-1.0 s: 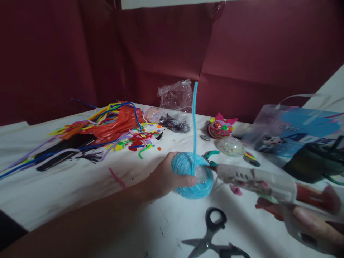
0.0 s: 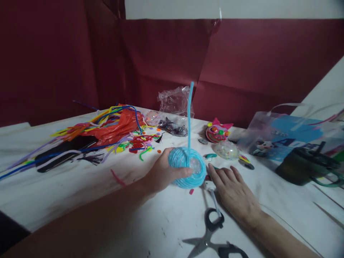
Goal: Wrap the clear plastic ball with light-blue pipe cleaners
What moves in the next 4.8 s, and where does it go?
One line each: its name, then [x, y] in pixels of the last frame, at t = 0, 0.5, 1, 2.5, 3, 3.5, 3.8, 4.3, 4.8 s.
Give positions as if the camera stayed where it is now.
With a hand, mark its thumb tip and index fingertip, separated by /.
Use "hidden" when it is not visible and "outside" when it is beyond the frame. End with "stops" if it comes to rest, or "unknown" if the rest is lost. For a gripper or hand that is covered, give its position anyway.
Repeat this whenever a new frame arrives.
ball wrapped in light-blue pipe cleaners: [188, 168] [195, 181] [194, 186] [200, 191] [203, 195] [203, 199] [202, 199] [202, 199] [197, 186]
white hot glue gun: [210, 182] hidden hidden [203, 165] stops
left hand: [195, 170]/[181, 152] [205, 196]/[191, 165] [205, 203]/[191, 166] [209, 209]/[197, 169] [211, 212]/[200, 172] [209, 201]/[201, 175] [207, 203]/[200, 176] [207, 202]/[199, 176] [206, 190]/[191, 165]
right hand: [213, 181]/[205, 167] [230, 176]/[213, 167] [213, 184]/[216, 192] [208, 184]/[208, 173] [210, 185]/[201, 167] [206, 184]/[198, 170] [204, 185]/[197, 170] [205, 190]/[195, 173] [220, 174]/[216, 178]

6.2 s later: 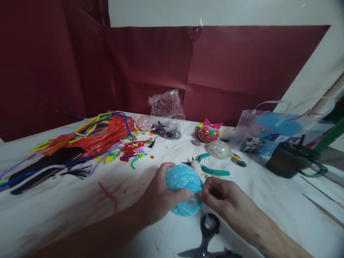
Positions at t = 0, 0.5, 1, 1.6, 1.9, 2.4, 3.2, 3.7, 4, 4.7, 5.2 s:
ball wrapped in light-blue pipe cleaners: [184, 189] [186, 192] [186, 189] [189, 194] [194, 193] [197, 202] [197, 208] [190, 196] [185, 185] [185, 184] [187, 188]
left hand: [190, 191]/[177, 168] [192, 195]/[180, 170] [191, 194]/[176, 166] [194, 198]/[180, 168] [193, 190]/[174, 162] [202, 212]/[185, 168] [202, 216]/[189, 174] [197, 203]/[180, 167] [191, 188]/[171, 160] [193, 196]/[171, 158] [193, 197]/[172, 162]
right hand: [196, 192]/[208, 202] [194, 186]/[194, 176] [191, 184]/[188, 168] [195, 186]/[193, 166] [200, 181]/[195, 165] [200, 196]/[194, 170] [199, 206]/[194, 172] unknown

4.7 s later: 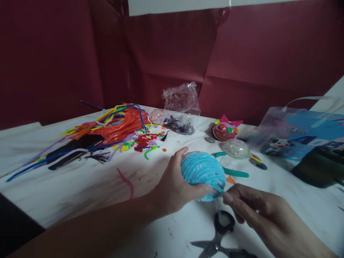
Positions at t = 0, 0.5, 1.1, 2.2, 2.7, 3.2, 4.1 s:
ball wrapped in light-blue pipe cleaners: [203, 176] [205, 181] [206, 186] [206, 185] [209, 191] [204, 180] [204, 175]
left hand: [213, 189]/[187, 151] [213, 190]/[188, 154] [216, 193]/[198, 163] [213, 189]/[194, 164] [217, 198]/[197, 162] [211, 186]/[189, 157] [200, 164]/[196, 155]
right hand: [225, 200]/[220, 196] [221, 191]/[225, 203] [225, 191]/[229, 207] [218, 189]/[225, 210] [222, 197]/[243, 221] [229, 195]/[234, 215] [243, 174]/[238, 165]

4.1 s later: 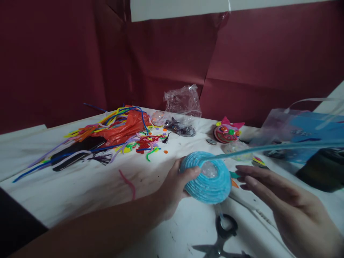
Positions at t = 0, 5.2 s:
ball wrapped in light-blue pipe cleaners: [206, 178] [227, 168]
left hand: [202, 167]/[198, 158] [236, 182]/[217, 148]

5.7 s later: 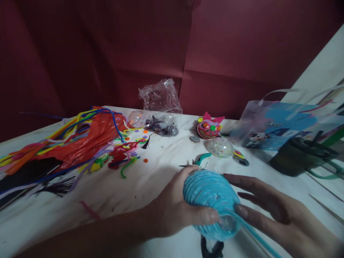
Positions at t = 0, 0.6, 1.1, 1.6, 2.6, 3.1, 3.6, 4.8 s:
ball wrapped in light-blue pipe cleaners: [212, 205] [213, 222] [219, 226] [219, 222] [212, 205] [212, 208] [211, 205] [210, 206]
left hand: [222, 220]/[204, 172] [228, 230]/[218, 195] [234, 236]/[227, 199] [233, 222]/[219, 196] [228, 229]/[198, 169] [224, 228]/[199, 172] [222, 223]/[197, 171] [210, 200]/[196, 174]
right hand: [234, 202]/[224, 182] [237, 214]/[218, 193] [229, 209]/[217, 193] [237, 196]/[218, 184] [234, 215]/[240, 238] [234, 216]/[240, 239] [234, 213]/[244, 238] [218, 207]/[210, 174]

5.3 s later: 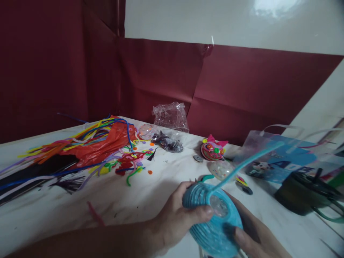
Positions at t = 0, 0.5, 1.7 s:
ball wrapped in light-blue pipe cleaners: [213, 219] [211, 215] [193, 167]
left hand: [217, 210]/[206, 189] [216, 212]/[208, 189] [182, 152]/[187, 151]
right hand: [234, 218]/[214, 190] [229, 208]/[215, 193] [223, 218]/[221, 207]

